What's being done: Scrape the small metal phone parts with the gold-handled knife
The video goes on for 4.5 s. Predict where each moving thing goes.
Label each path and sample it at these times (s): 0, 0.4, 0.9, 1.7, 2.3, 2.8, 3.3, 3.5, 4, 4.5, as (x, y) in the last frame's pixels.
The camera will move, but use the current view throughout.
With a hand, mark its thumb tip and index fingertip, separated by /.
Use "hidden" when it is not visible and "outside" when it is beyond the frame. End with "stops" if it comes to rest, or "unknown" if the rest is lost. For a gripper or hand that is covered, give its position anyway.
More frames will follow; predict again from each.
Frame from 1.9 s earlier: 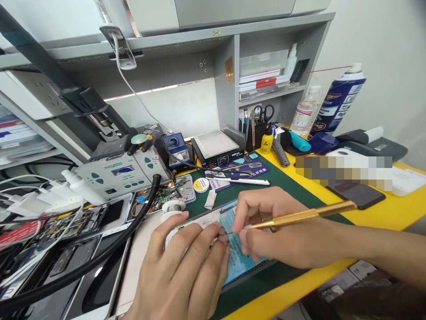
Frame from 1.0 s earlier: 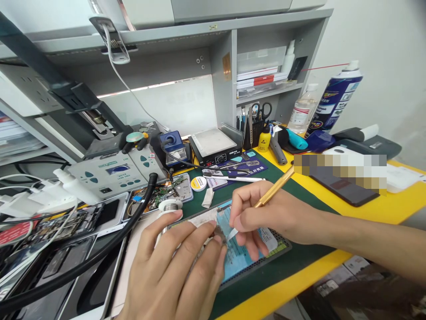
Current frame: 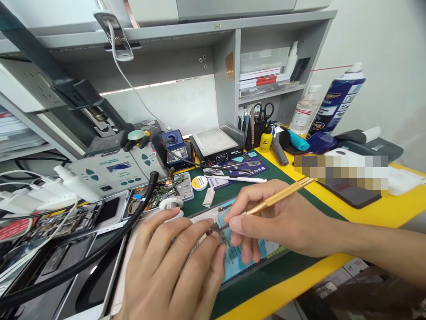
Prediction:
gold-handled precision knife: (266, 204) (277, 207) (286, 216) (263, 195) (261, 194) (264, 192) (260, 191) (256, 187) (254, 189) (253, 197)
small metal phone part: (216, 232) (216, 231) (220, 231) (223, 232) (223, 233) (222, 235) (221, 235) (221, 235) (223, 235) (223, 238)
left hand: (215, 245)/(219, 242) (216, 242)/(220, 239) (214, 242)/(220, 237) (217, 246)/(223, 243) (218, 249)/(224, 247) (216, 249)/(222, 250) unknown
right hand: (227, 236)/(233, 230) (229, 230)/(234, 235) (236, 236)/(233, 244) (229, 225)/(237, 230) (232, 224)/(240, 229) (240, 223)/(244, 223) (229, 208)/(238, 220) (227, 197)/(238, 216) (226, 195)/(235, 218) (222, 212)/(237, 226)

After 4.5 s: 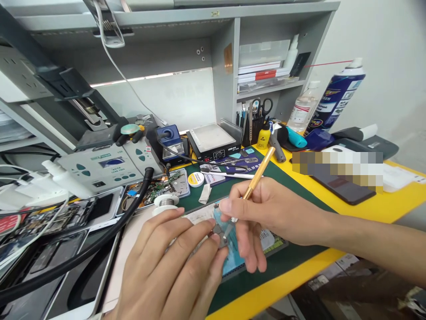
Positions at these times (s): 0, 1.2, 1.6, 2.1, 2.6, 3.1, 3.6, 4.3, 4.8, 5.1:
gold-handled precision knife: (249, 193) (245, 187) (248, 211) (243, 212) (242, 210) (244, 212) stops
small metal phone part: (218, 235) (208, 232) stops
left hand: (216, 243)/(218, 241) (210, 238)/(207, 246) (204, 237)/(202, 252) (203, 240)/(205, 249) (206, 243)/(204, 246) (205, 241)/(205, 243) (196, 241)/(207, 244) (194, 240)/(207, 240) stops
right hand: (216, 209)/(232, 223) (215, 216)/(224, 217) (218, 236)/(226, 230) (214, 235)/(223, 228) (213, 227)/(222, 226) (216, 237)/(223, 230) (219, 240)/(222, 233) stops

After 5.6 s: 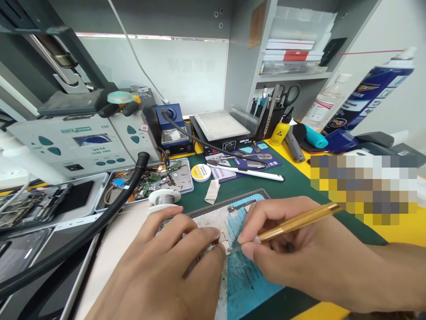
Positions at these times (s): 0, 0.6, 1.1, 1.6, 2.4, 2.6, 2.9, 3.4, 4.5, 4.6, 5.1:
right hand: (242, 257)/(246, 250) (245, 263)/(249, 255) (245, 262)/(251, 258) (245, 261)/(250, 257) (246, 261)/(250, 260) (243, 261)/(249, 260) (244, 258)/(249, 260) (243, 261)/(253, 261) (243, 258)/(253, 263) (242, 258)/(252, 263) (237, 261)/(246, 246)

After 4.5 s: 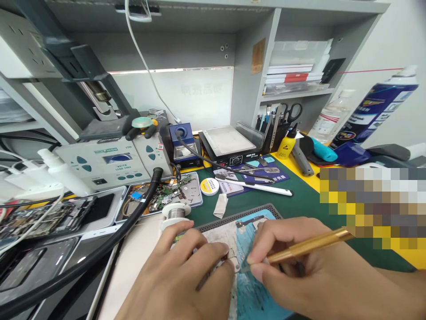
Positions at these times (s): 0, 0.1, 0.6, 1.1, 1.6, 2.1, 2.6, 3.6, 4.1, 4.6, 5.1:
gold-handled precision knife: (296, 252) (295, 251) (288, 240) (285, 225) (288, 223) (291, 220) (292, 242) (287, 245) (287, 243) (289, 239) (293, 242)
left hand: (219, 269)/(230, 278) (219, 269)/(228, 278) (220, 268)/(226, 281) (219, 261)/(228, 276) (227, 271)/(232, 279) (225, 273)/(226, 282) (227, 270)/(223, 288) (229, 274)/(223, 292) (228, 278)/(223, 296) (228, 274)/(227, 296) (229, 273)/(226, 293)
right hand: (252, 276)/(262, 282) (251, 275)/(262, 281) (246, 278)/(254, 263) (255, 245)/(263, 250) (250, 248)/(267, 245) (254, 249)/(268, 243) (251, 264)/(264, 263) (249, 269)/(260, 270) (248, 264)/(263, 268) stops

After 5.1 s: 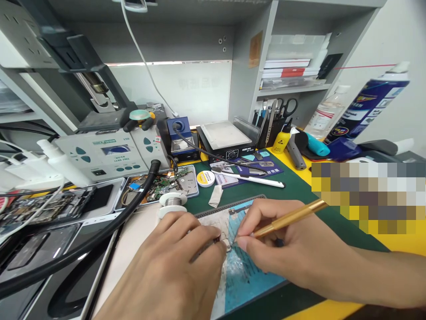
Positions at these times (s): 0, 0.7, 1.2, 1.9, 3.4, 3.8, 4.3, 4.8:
gold-handled precision knife: (278, 224) (277, 223) (275, 222) (274, 221) (272, 220) (272, 221) (273, 214) (276, 196)
left hand: (220, 251)/(217, 269) (217, 254)/(216, 272) (219, 255)/(217, 273) (219, 255)/(215, 273) (220, 257)/(217, 271) (220, 255)/(216, 269) (218, 251)/(220, 265) (220, 251)/(231, 248)
right hand: (241, 244)/(249, 246) (240, 241)/(248, 243) (238, 240)/(248, 244) (236, 233)/(247, 241) (230, 235)/(245, 244) (232, 234)/(246, 246) (234, 231)/(248, 235) (240, 202)/(258, 227)

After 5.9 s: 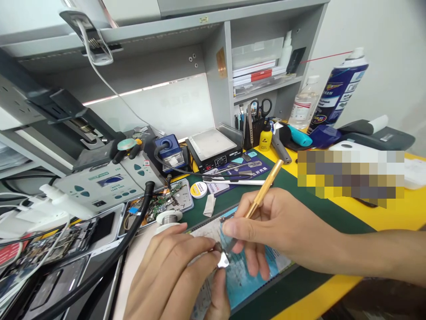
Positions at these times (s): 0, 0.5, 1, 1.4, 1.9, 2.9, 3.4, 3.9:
small metal phone part: (222, 258) (226, 261) (225, 259) (226, 259) (226, 260) (227, 262) (227, 261) (230, 266)
left hand: (209, 259)/(222, 264) (211, 259)/(225, 270) (210, 262)/(225, 268) (210, 263)/(226, 270) (210, 263)/(226, 270) (212, 266)/(228, 271) stops
right hand: (223, 232)/(241, 245) (222, 242)/(241, 239) (223, 238)/(243, 236) (222, 242)/(244, 237) (223, 238)/(242, 234) (228, 242)/(247, 237) (228, 239)/(245, 237) (231, 240)/(244, 235)

